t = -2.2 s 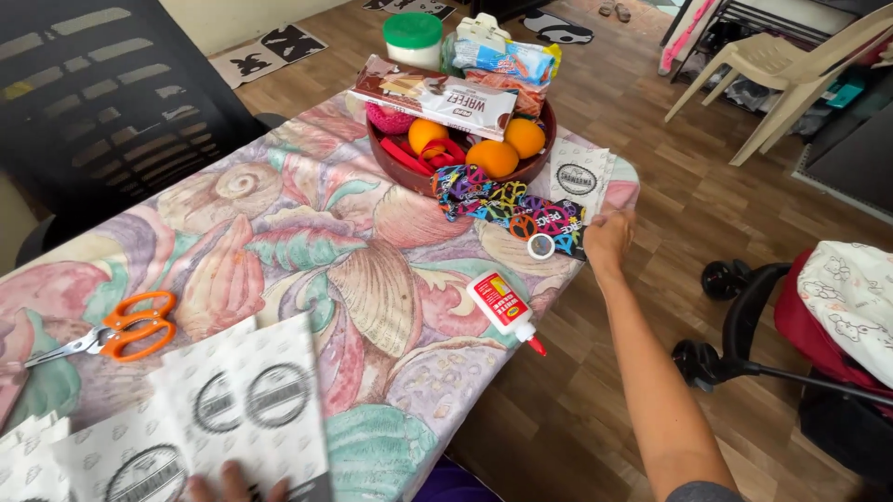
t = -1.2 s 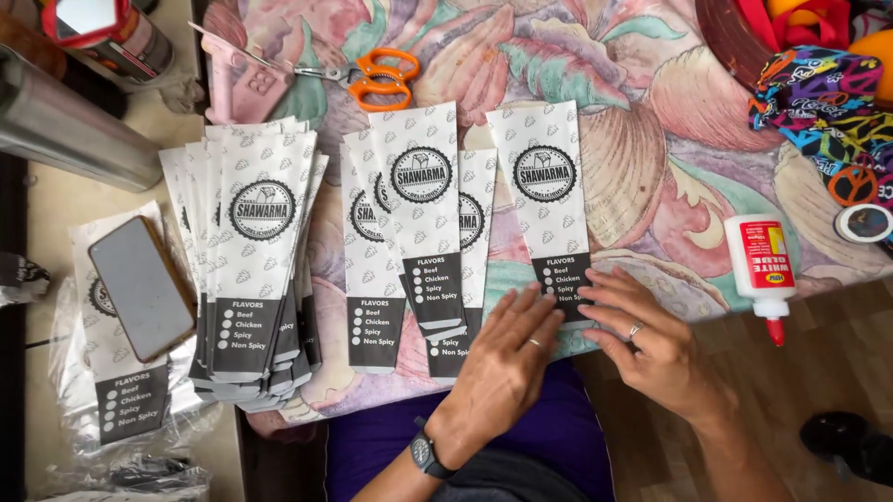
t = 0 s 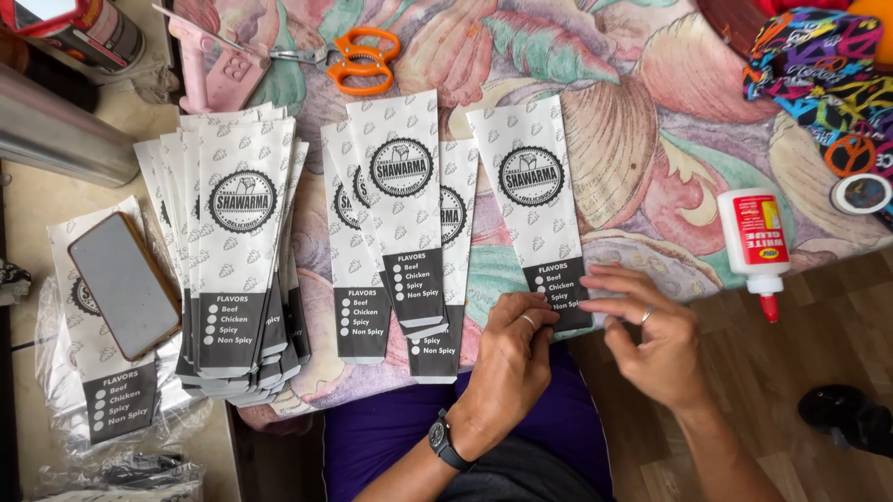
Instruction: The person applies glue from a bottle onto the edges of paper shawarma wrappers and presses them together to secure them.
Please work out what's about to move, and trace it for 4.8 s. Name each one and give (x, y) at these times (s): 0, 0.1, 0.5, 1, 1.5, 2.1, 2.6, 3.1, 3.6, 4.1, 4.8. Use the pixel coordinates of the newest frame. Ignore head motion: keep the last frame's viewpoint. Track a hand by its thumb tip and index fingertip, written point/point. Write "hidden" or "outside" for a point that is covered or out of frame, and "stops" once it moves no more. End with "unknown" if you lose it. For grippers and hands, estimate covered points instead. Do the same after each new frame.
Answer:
black and white shawarma wrapper: (537, 209) (540, 211) (638, 183) (651, 178) stops
black and white shawarma wrapper: (455, 252) (455, 252) (455, 252) (506, 224) (508, 212) (521, 211) (530, 211) (530, 213) (530, 213) (589, 192) (599, 192)
black and white shawarma wrapper: (406, 206) (406, 206) (406, 206) (450, 189) (411, 215) (411, 215) (411, 215) (411, 215) (411, 215) (411, 215) (405, 220)
black and white shawarma wrapper: (371, 219) (371, 219) (371, 219) (421, 214) (453, 213) stops
left hand: (543, 325)/(558, 316) (548, 325)/(559, 317) (468, 326)/(485, 276) (517, 287)/(518, 251) (477, 324)/(495, 290) (565, 341)/(556, 321) (553, 336)/(553, 330) (565, 318)/(553, 313) (543, 326)/(560, 299) (599, 310)/(622, 280) (428, 321)/(442, 263)
right hand: (612, 311)/(578, 306) (571, 321)/(558, 306) (673, 288)/(661, 270) (586, 305)/(579, 290) (549, 346)/(554, 298) (582, 332)/(576, 325) (581, 332)/(577, 325) (573, 317)/(581, 319) (616, 304)/(597, 294) (676, 280)/(673, 264) (585, 312)/(581, 287)

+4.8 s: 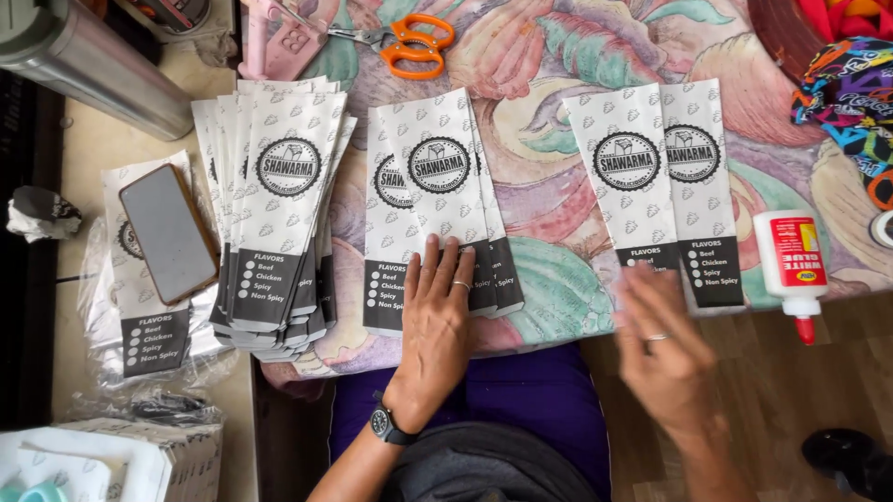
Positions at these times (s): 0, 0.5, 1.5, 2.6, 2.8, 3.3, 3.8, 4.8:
black and white shawarma wrapper: (446, 204) (477, 214) (562, 211) (569, 214) (570, 212) (587, 209) stops
black and white shawarma wrapper: (490, 204) (490, 204) (490, 204) (490, 204) (490, 204) (490, 204) (521, 212) (527, 214)
left hand: (455, 304)/(477, 250) (463, 301)/(474, 266) (583, 336)/(578, 322) (563, 326)/(586, 306) (577, 320)/(592, 293) (599, 323)/(606, 292) (531, 320)/(551, 286) (548, 329)/(544, 324)
right hand: (615, 313)/(615, 288) (531, 345)/(529, 310) (593, 330)/(595, 318) (620, 315)/(604, 312) (669, 303)/(663, 289) (662, 309)/(657, 292) (611, 317)/(602, 302) (564, 327)/(563, 323)

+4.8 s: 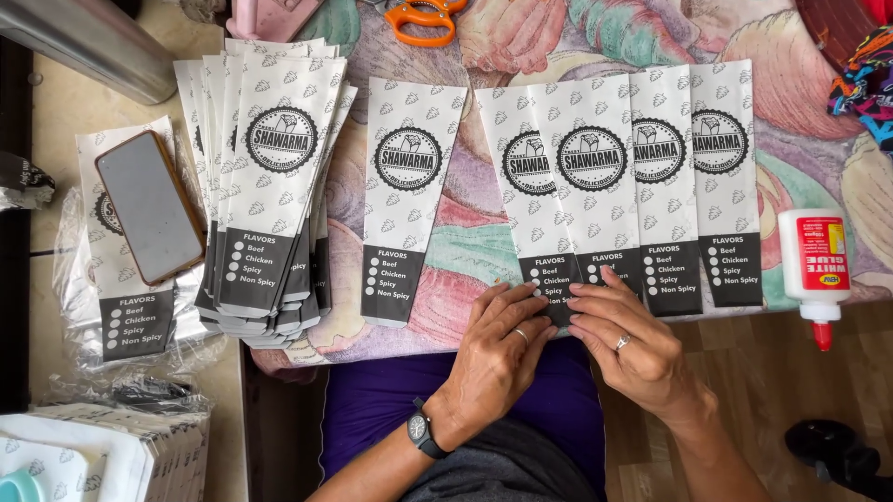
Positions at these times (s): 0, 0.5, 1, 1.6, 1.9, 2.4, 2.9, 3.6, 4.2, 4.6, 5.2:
black and white shawarma wrapper: (402, 201) (402, 201) (449, 206) (474, 215) stops
black and white shawarma wrapper: (269, 185) (269, 185) (269, 185) (269, 185) (269, 185) (269, 185) (275, 185) (430, 216) (429, 217) (432, 217) (436, 215)
left hand: (554, 327)/(550, 322) (519, 319)/(544, 306) (472, 291)/(468, 255) (503, 350)/(491, 332) (494, 341)/(492, 332) (480, 324)/(489, 315) (338, 264)/(270, 224) (457, 305)/(446, 265) (434, 347)/(432, 339) (431, 334)/(428, 338) (420, 337)/(424, 323)
right hand: (571, 326)/(570, 322) (579, 316)/(570, 314) (587, 318)/(556, 312) (516, 344)/(518, 326) (511, 339)/(509, 327) (519, 321)/(512, 324) (517, 326)/(510, 319) (524, 326)/(500, 315) (446, 345)/(448, 336) (451, 328)/(453, 333) (457, 324)/(455, 328)

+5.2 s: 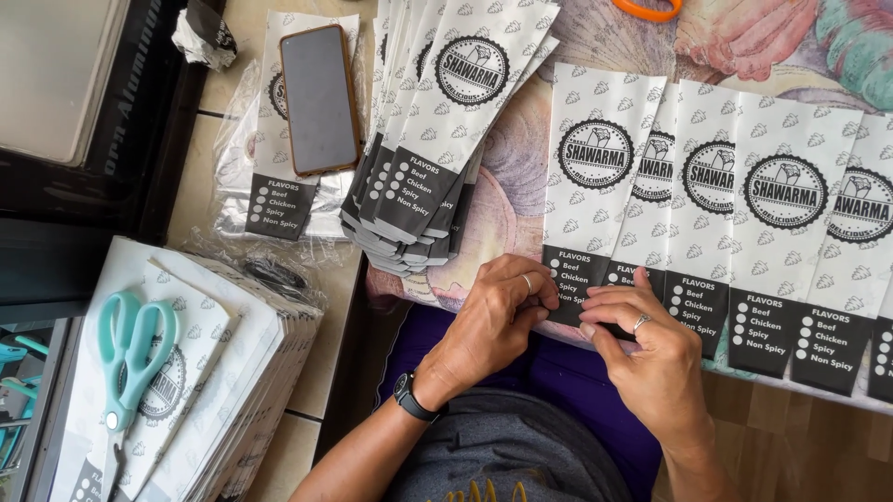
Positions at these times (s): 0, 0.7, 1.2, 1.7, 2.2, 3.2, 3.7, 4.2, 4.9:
black and white shawarma wrapper: (446, 116) (448, 127) (518, 151) (543, 184) (529, 187) (530, 191) (525, 192) (514, 195) (514, 195)
left hand: (534, 316)/(552, 305) (425, 209)/(438, 185) (477, 235)/(497, 213) (501, 280)/(533, 254) (491, 317)/(494, 299) (502, 303)/(492, 290) (478, 290)/(501, 280) (763, 357)/(771, 350) (855, 395)/(858, 381)
right hand: (586, 317)/(583, 321) (582, 322)/(580, 320) (584, 323)/(581, 323) (592, 322)/(566, 306) (520, 320)/(520, 307) (514, 304)/(518, 309) (539, 311)/(522, 303) outside outside

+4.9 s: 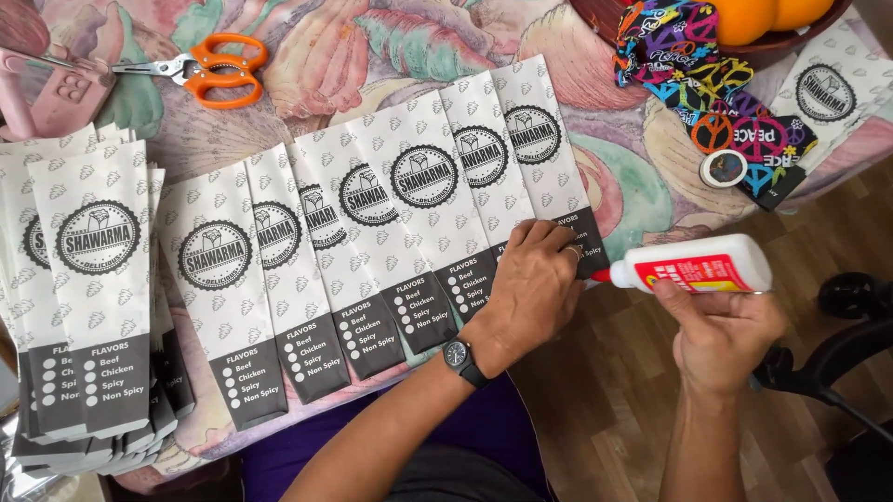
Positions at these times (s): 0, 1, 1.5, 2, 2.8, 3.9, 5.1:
white glue bottle with red nozzle: (691, 268) (663, 272) (699, 273) (697, 266) (702, 281) (640, 294) (665, 315)
left hand: (576, 282)/(567, 272) (565, 287)/(570, 256) (578, 270)/(566, 263) (552, 269)/(567, 259) (523, 254)/(535, 269) (510, 304)/(534, 278) (549, 304)/(532, 280)
right hand: (660, 276)/(692, 265) (634, 281)/(659, 277) (671, 277)/(713, 265) (667, 268)/(704, 258) (676, 287)/(718, 283) (607, 300)/(655, 277) (641, 310)/(675, 301)

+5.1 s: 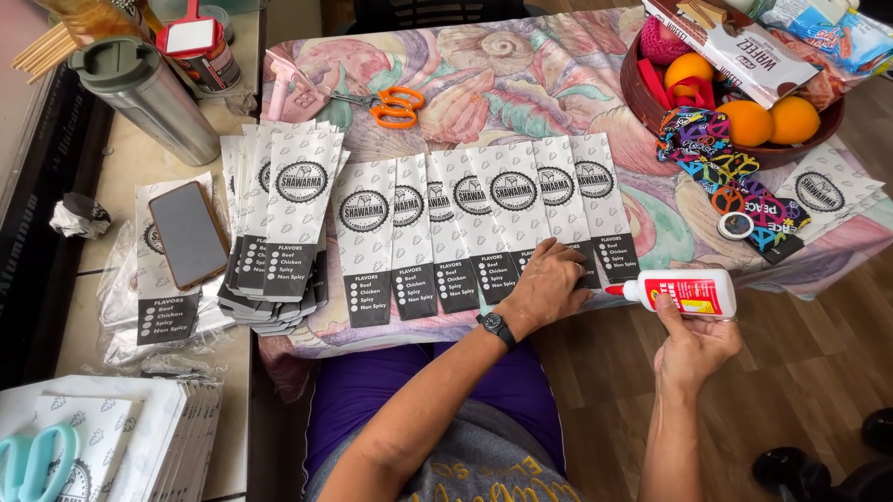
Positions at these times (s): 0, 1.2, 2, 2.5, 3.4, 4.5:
left hand: (591, 295)/(579, 278) (592, 302)/(581, 279) (592, 295)/(577, 283) (593, 292)/(575, 283) (582, 285)/(582, 283) (557, 270)/(584, 259)

